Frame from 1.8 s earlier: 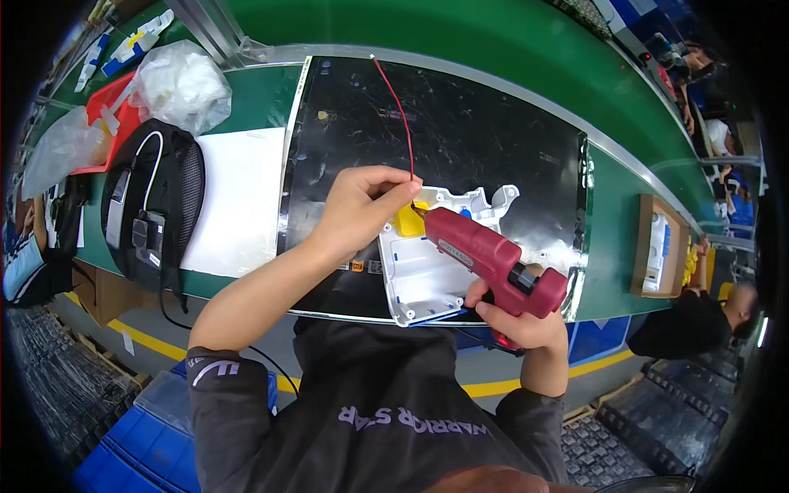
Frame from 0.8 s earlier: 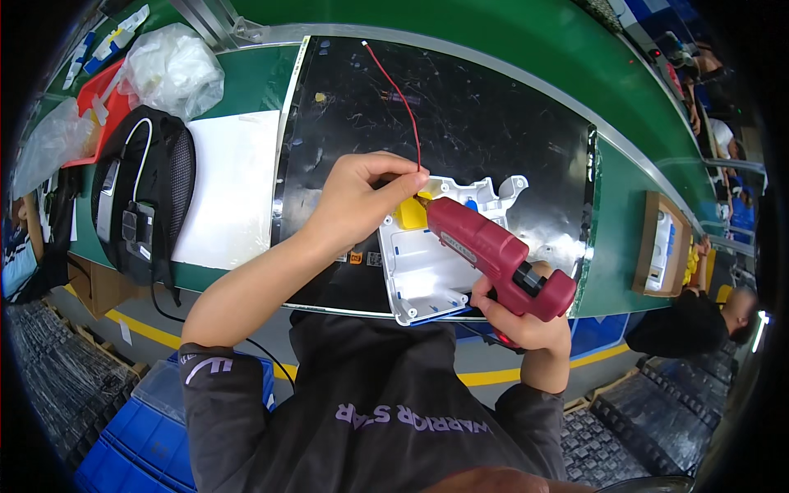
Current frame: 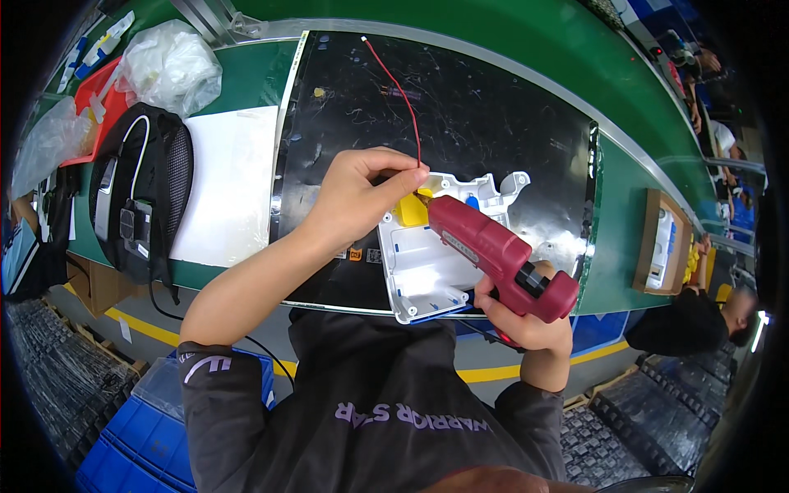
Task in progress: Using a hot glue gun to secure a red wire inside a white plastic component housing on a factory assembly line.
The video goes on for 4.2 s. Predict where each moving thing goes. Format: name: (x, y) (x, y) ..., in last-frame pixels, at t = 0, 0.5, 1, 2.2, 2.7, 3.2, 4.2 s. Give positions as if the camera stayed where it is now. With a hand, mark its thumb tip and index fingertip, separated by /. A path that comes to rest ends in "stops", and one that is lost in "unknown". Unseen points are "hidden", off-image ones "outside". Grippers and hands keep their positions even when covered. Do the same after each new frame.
red hot glue gun: (503, 256) (505, 256) (507, 256) (506, 259) (504, 256) (511, 256) (515, 268)
red wire: (404, 96) (403, 94) (401, 95) (442, 116) (441, 115) (442, 112) (388, 109)
left hand: (422, 176)/(423, 176) (422, 176)/(423, 173) (420, 175)/(420, 174) (415, 177)/(414, 189) (419, 179)/(416, 182) (418, 178)/(415, 181) (392, 214)/(399, 216)
right hand: (483, 307)/(487, 291) (485, 308)/(488, 294) (486, 309)/(489, 295) (485, 310)/(488, 295) (483, 308)/(488, 295) (484, 311)/(490, 296) (488, 329)/(493, 314)

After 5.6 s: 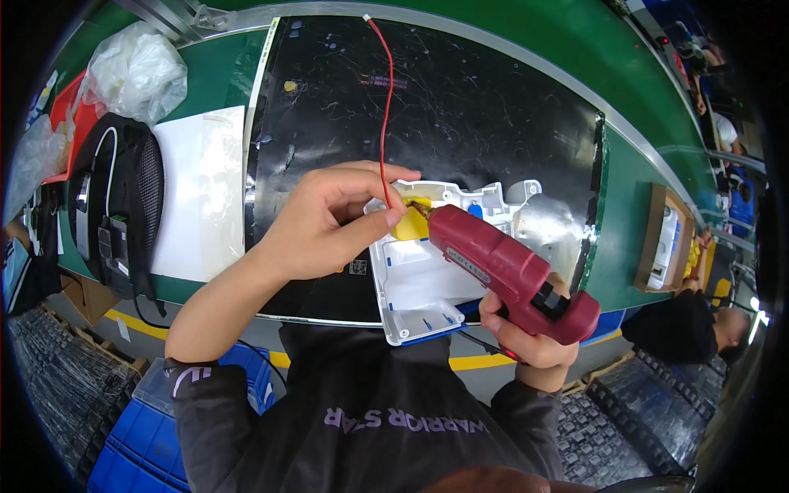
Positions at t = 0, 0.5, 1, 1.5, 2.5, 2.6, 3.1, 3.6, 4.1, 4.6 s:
red hot glue gun: (514, 272) (519, 276) (519, 280) (528, 283) (516, 287) (516, 287) (517, 287) (516, 288) (516, 289) (524, 290)
red wire: hidden (388, 105) (367, 104) (358, 121) (360, 120) stops
right hand: (492, 327)/(497, 293) (494, 325)/(507, 302) (501, 337)/(510, 278) (505, 343)/(510, 280) (497, 342)/(499, 294) (496, 341)/(500, 295) (497, 329)/(499, 311) (494, 331)/(498, 309) (494, 329)/(498, 304) (498, 342)/(512, 294)

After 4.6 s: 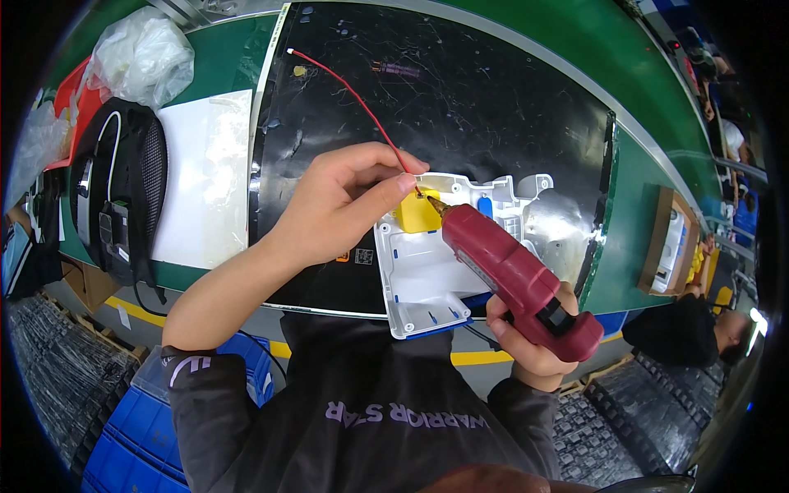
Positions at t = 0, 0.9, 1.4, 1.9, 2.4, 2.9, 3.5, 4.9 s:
red hot glue gun: (524, 282) (561, 296) (606, 326) (671, 358) (643, 297) (629, 252) (606, 225) (599, 246)
white plastic housing: (449, 251) (474, 277) (511, 312) (537, 356) (563, 415) (610, 388) outside hidden
red wire: (361, 100) (380, 115) (390, 109) (388, 100) (362, 94) (349, 56) outside hidden
left hand: (409, 182)/(419, 174) (410, 184)/(427, 165) (412, 178)/(428, 154) (410, 179)/(434, 146) (402, 185)/(424, 138) (385, 126)/(407, 79) outside (529, 166)/(527, 163)
right hand: (496, 335)/(512, 286) (518, 356)/(527, 316) (552, 376)/(563, 355) (618, 391)/(638, 365) (610, 328)/(619, 295) (601, 284)/(607, 251) (581, 257)/(582, 229) (569, 284)/(570, 253)

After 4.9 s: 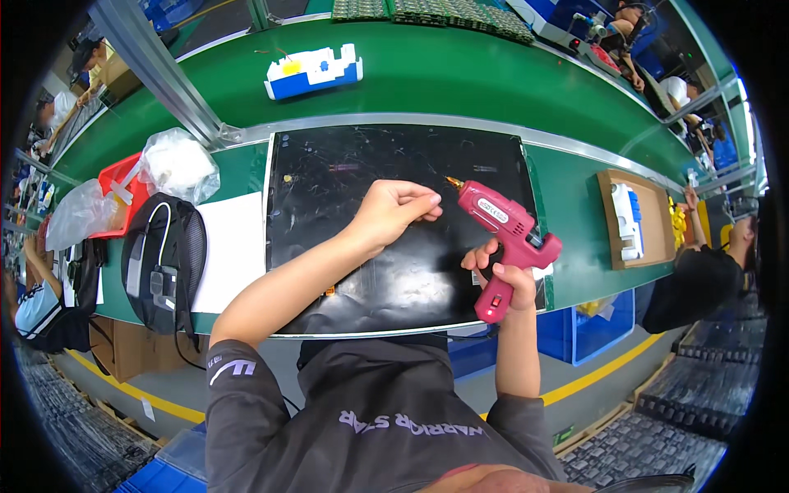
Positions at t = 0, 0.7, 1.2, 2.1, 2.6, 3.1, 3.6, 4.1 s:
red hot glue gun: (512, 232) (504, 234) (510, 233) (494, 216) (475, 197) (464, 201) stops
left hand: (435, 199)/(439, 200) (441, 202)/(445, 198) (407, 238)/(412, 236) (381, 266)/(377, 265) (392, 253)/(381, 251) (389, 261)/(388, 257) (390, 255)/(380, 259) (381, 245)/(384, 245)
right hand: (499, 269)/(491, 247) (494, 273)/(484, 251) (497, 271)/(491, 248) (481, 252)/(475, 233) (460, 227)/(456, 214) (448, 229)/(443, 216) stops

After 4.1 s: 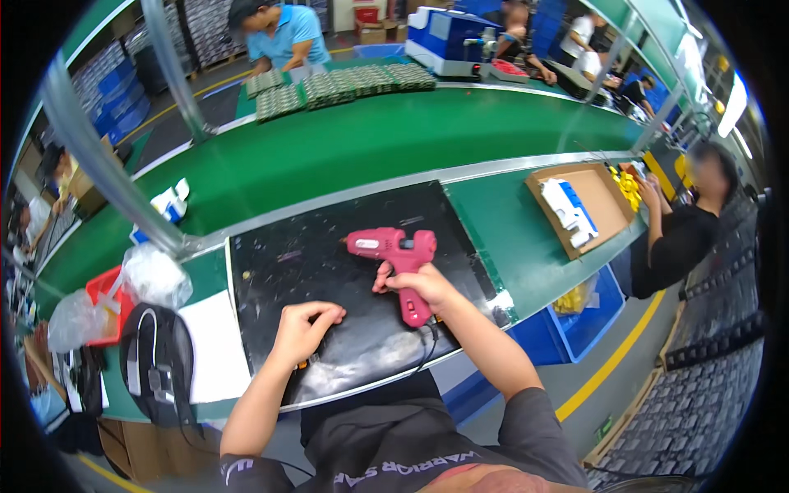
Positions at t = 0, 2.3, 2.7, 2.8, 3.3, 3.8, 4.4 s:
left hand: (336, 312)/(340, 312) (323, 294)/(325, 293) (312, 286)/(322, 300) (306, 283)/(318, 300) (311, 281)/(313, 305) (356, 434)/(341, 439) (298, 411)/(293, 401)

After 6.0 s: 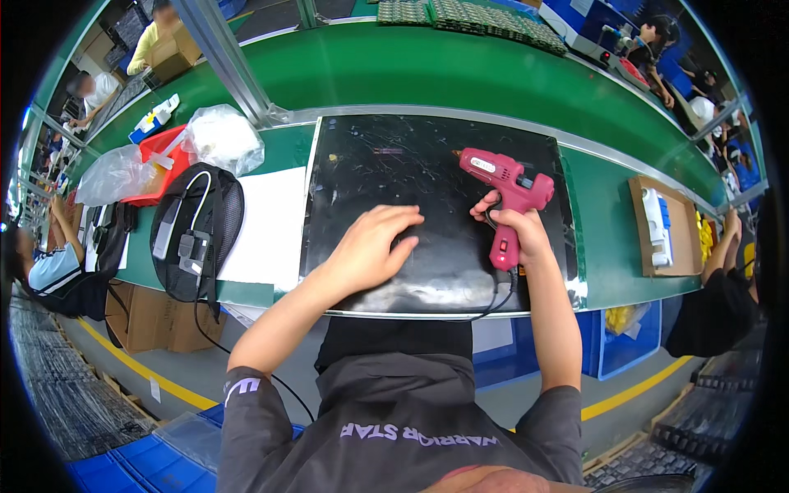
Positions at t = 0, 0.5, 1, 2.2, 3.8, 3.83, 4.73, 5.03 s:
left hand: (414, 241)/(418, 220) (417, 189)/(422, 169) (415, 187)/(418, 175) (409, 189)/(411, 181) (403, 186)/(403, 179) (404, 187)/(404, 180) (436, 235)/(441, 222) (442, 242)/(447, 229)

